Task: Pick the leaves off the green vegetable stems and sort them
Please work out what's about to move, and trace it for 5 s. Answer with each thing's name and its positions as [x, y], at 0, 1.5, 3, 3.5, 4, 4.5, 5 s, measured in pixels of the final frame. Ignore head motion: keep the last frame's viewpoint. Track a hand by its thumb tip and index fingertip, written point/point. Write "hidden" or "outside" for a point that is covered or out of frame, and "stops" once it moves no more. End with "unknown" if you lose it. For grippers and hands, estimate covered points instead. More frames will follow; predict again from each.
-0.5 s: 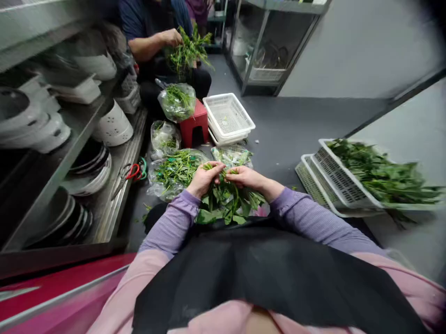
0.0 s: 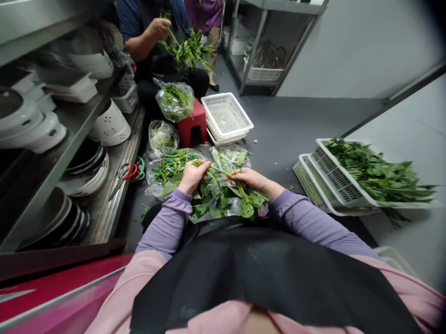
loose bunch of leafy green stems: [233, 193] [223, 199] [226, 190] [243, 182] [218, 195] [219, 194] [222, 188]
left hand: [211, 162]/[208, 167] [215, 164]/[212, 168] [224, 176]/[222, 173] [191, 148]/[202, 151] [214, 162]/[223, 160] [219, 166]/[221, 162] [209, 158]/[209, 162]
right hand: [231, 177]/[226, 181] [218, 179]/[221, 183] [223, 170]/[225, 174] [245, 159]/[244, 163] [215, 173]/[215, 174] [219, 171]/[218, 173] [226, 165]/[226, 164]

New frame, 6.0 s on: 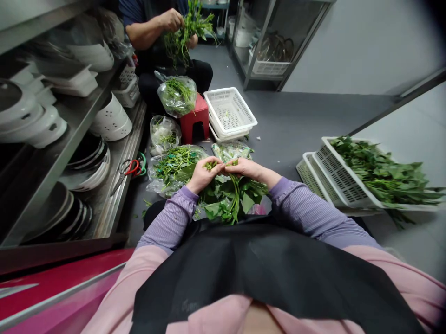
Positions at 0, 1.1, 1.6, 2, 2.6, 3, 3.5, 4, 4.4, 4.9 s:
loose bunch of leafy green stems: [232, 195] [235, 191] [249, 193] [251, 197] [229, 188] [231, 195] [236, 190] [235, 199] [233, 193] [249, 187]
left hand: [225, 164]/[222, 166] [219, 164]/[218, 166] [177, 150]/[177, 148] [172, 149]/[172, 149] [208, 146]/[214, 143] [224, 160]/[229, 159] [225, 164]/[227, 159] [228, 164]/[224, 166] [227, 167]/[228, 169] [183, 142]/[188, 143]
right hand: [224, 170]/[224, 175] [229, 174]/[232, 180] [247, 168]/[248, 175] [248, 168]/[249, 174] [231, 168]/[227, 165] [230, 170]/[227, 175] [234, 163]/[234, 168] [231, 174]/[227, 178] [234, 163]/[233, 169] [244, 163]/[242, 168]

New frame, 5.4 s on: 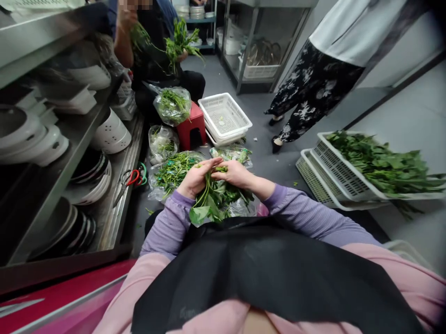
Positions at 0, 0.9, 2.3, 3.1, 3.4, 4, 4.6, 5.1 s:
loose bunch of leafy green stems: [220, 195] [240, 193] [243, 188] [236, 202] [238, 199] [247, 194] [240, 199] [238, 172]
left hand: [215, 162]/[221, 160] [197, 152]/[208, 152] [174, 146]/[174, 146] [230, 168]/[232, 166] [236, 176]/[236, 174] [199, 157]/[195, 154] [223, 166]/[216, 170] [203, 156]/[201, 159]
right hand: [211, 176]/[210, 173] [236, 167]/[234, 174] [237, 164]/[234, 168] [228, 184]/[225, 182] [235, 180]/[234, 183] [233, 171]/[232, 177] [230, 181]/[233, 184] [243, 153]/[246, 159]

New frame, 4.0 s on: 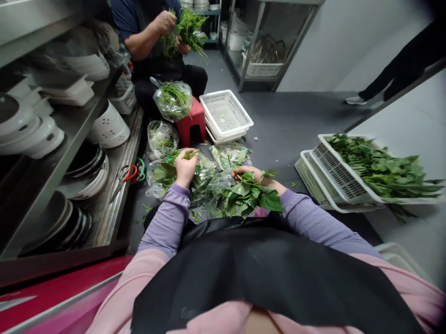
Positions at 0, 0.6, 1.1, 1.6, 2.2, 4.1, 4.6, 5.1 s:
loose bunch of leafy green stems: [247, 195] [240, 200] [239, 173] [223, 187] [229, 194] [237, 201] [246, 188] [233, 193]
left hand: [200, 156]/[196, 152] [224, 166]/[217, 170] [204, 155]/[202, 157] [203, 152]/[211, 155] [219, 168]/[225, 166] [224, 167]/[222, 170] [194, 155]/[191, 156] [202, 151]/[217, 153]
right hand: [234, 171]/[232, 177] [231, 181]/[234, 185] [245, 153]/[247, 159] [221, 174]/[222, 172] [220, 176]/[218, 178] [223, 174]/[226, 182] [240, 164]/[242, 169] [215, 177]/[216, 173]

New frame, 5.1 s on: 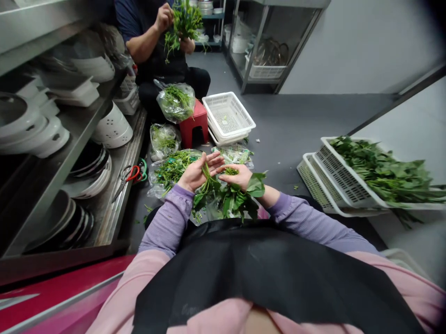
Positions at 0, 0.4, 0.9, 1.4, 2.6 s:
loose bunch of leafy green stems: [236, 195] [238, 195] [240, 199] [255, 181] [241, 200]
left hand: [205, 152]/[219, 154] [220, 163]/[226, 164] [227, 169]/[222, 173] [195, 149]/[199, 155] [215, 157]/[221, 165]
right hand: [218, 178]/[218, 174] [222, 171]/[221, 175] [222, 177]/[223, 180] [245, 163]/[246, 166] [229, 174]/[223, 178]

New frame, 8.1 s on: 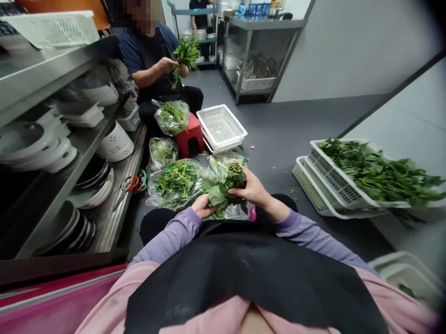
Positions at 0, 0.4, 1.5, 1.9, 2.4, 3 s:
leafy vegetable bundle with green tie: [227, 186] [232, 193] [260, 206] [259, 198] [263, 166] [259, 189]
left hand: [219, 195]/[222, 192] [210, 186]/[208, 181] [259, 180]/[259, 182] [257, 182]/[263, 172] [243, 182]/[244, 173] [243, 187]/[241, 186]
right hand: [230, 188]/[231, 166] [230, 183]/[231, 179] unknown

